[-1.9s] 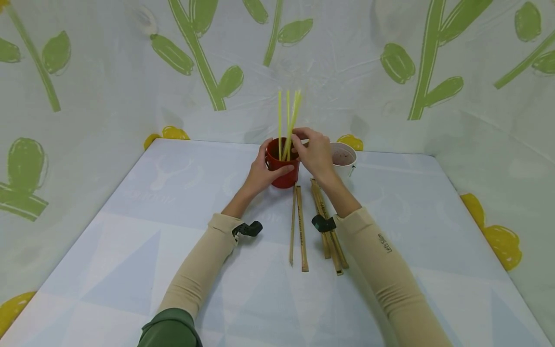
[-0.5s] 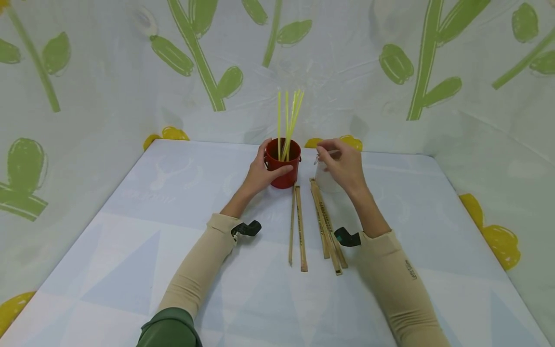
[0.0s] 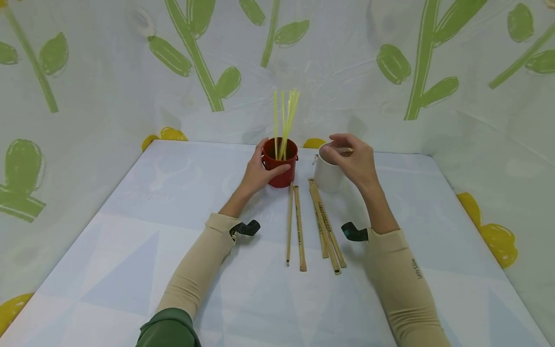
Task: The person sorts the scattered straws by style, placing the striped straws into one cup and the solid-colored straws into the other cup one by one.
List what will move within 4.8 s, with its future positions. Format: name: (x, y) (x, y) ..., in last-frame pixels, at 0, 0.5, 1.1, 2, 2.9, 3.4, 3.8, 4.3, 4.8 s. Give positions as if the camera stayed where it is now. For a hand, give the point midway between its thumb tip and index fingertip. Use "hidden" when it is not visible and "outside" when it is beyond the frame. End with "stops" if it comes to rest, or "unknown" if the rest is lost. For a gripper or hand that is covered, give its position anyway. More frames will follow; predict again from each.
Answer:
brown paper-wrapped straw: (290, 226) (290, 226) (290, 226) (290, 226) (288, 222) (285, 223) (280, 223) (277, 223) (274, 212)
left hand: (276, 150) (268, 147) (266, 137) (294, 195) (293, 205) (288, 213) (288, 208) (286, 205) (284, 197)
right hand: (326, 144) (334, 146) (332, 153) stops

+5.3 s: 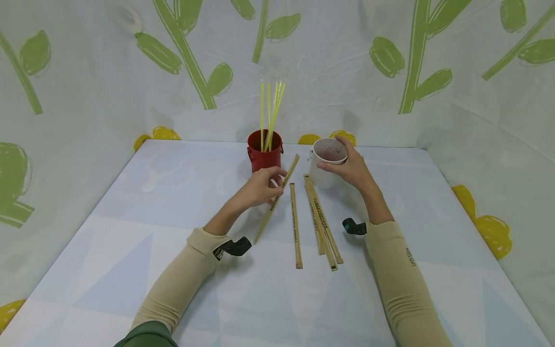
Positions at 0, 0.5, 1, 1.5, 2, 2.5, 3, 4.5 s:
brown paper-wrapped straw: (277, 198) (284, 183) (292, 165) (306, 141) (315, 126) (322, 107) (329, 119) (319, 137)
left hand: (284, 184) (285, 172) (292, 155) (305, 130) (314, 119) (322, 102) (327, 112) (315, 132)

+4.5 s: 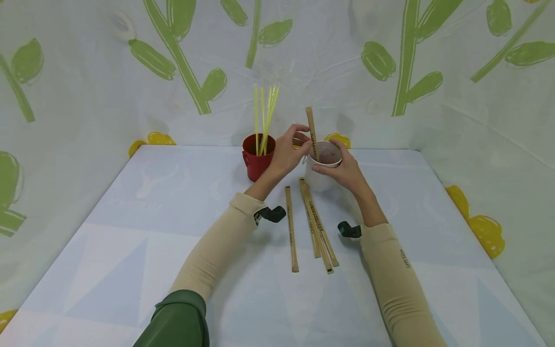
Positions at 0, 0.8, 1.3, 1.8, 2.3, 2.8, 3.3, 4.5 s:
brown paper-wrapped straw: (291, 228) (291, 228) (291, 228) (291, 228) (291, 228) (292, 229) (289, 229) (277, 226)
left hand: (309, 135) (297, 162) (293, 168) (291, 179) (293, 197) (291, 210) (291, 211) (288, 207)

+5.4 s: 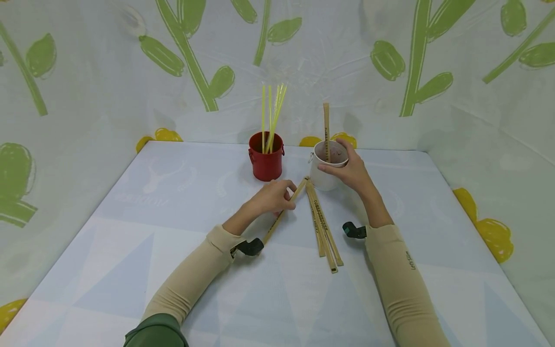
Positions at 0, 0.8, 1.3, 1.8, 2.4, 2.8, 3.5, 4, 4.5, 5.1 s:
brown paper-wrapped straw: (283, 213) (288, 201) (294, 189) (299, 175) (310, 147) (312, 127) (323, 110) (320, 122) (325, 129) (323, 131)
left hand: (295, 200) (295, 186) (296, 175) (300, 161) (308, 137) (310, 118) (321, 98) (319, 114) (324, 124) (322, 127)

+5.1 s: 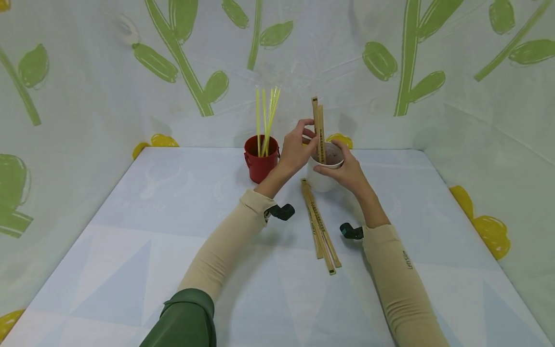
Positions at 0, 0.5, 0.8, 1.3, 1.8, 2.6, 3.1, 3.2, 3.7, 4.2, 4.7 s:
brown paper-wrapped straw: (314, 222) (314, 222) (314, 222) (314, 222) (314, 222) (314, 222) (314, 222) (314, 222) (312, 220) (302, 218) (296, 217)
left hand: (315, 129) (307, 131) (303, 138) (302, 147) (300, 158) (305, 176) (308, 187) (308, 189) (309, 194) (302, 193) (295, 202)

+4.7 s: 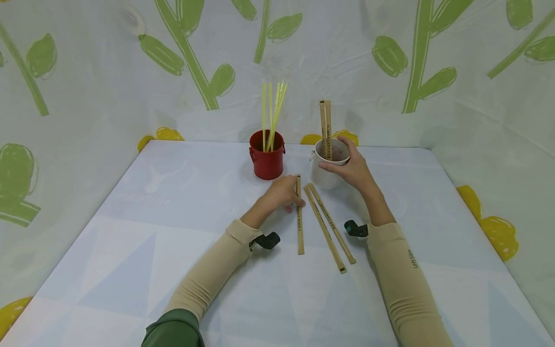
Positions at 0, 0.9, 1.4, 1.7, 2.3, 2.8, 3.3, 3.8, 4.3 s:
brown paper-wrapped straw: (300, 214) (292, 213) (289, 212) (289, 209) (289, 196) (294, 189) (298, 180) (299, 170) (303, 150)
left hand: (300, 199) (297, 195) (297, 201) (297, 200) (295, 185) (299, 169) (299, 161) (297, 150) (300, 134)

